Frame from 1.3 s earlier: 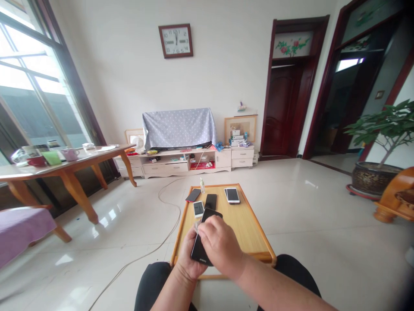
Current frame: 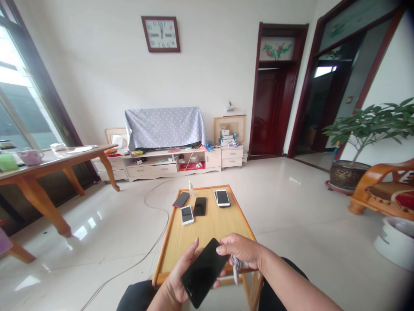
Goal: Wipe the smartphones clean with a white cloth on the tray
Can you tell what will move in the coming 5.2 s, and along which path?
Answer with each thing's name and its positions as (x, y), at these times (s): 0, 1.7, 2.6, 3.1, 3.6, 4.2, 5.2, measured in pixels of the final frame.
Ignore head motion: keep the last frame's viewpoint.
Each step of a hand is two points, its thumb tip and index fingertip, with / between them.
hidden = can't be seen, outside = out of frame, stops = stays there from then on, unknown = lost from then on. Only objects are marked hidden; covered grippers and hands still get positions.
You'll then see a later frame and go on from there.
black smartphone with logo: (204, 272) (223, 196) (223, 197) (223, 197) (223, 197) (223, 197) hidden
plain black smartphone: (200, 206) (200, 206) (206, 227) (210, 236) (206, 233) stops
small white cloth: (237, 266) (219, 212) hidden hidden hidden (213, 222) (222, 217)
left hand: (200, 239)/(217, 251) (195, 224)/(194, 229) (193, 229)/(192, 230) (207, 228)/(202, 231) (204, 229)/(203, 227) (193, 241)/(198, 226) (183, 257)/(191, 234)
right hand: (219, 251)/(221, 257) (218, 197)/(218, 206) (208, 230)/(208, 229) unknown

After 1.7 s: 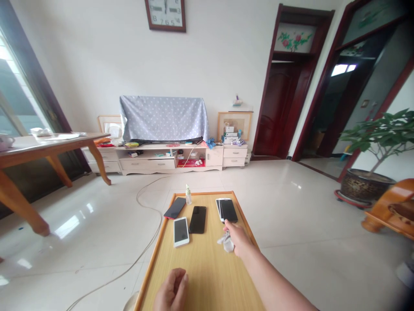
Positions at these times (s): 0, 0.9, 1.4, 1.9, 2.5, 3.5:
plain black smartphone: (198, 219) (205, 256) (210, 272) (207, 276) (209, 289) (207, 304)
small white cloth: (226, 243) hidden hidden hidden outside hidden
left hand: (190, 276)/(188, 278) (188, 282)/(185, 278) (210, 279)/(201, 284) (207, 310)/(205, 293) outside unknown
right hand: (226, 219)/(224, 231) (211, 281)/(210, 275) unknown

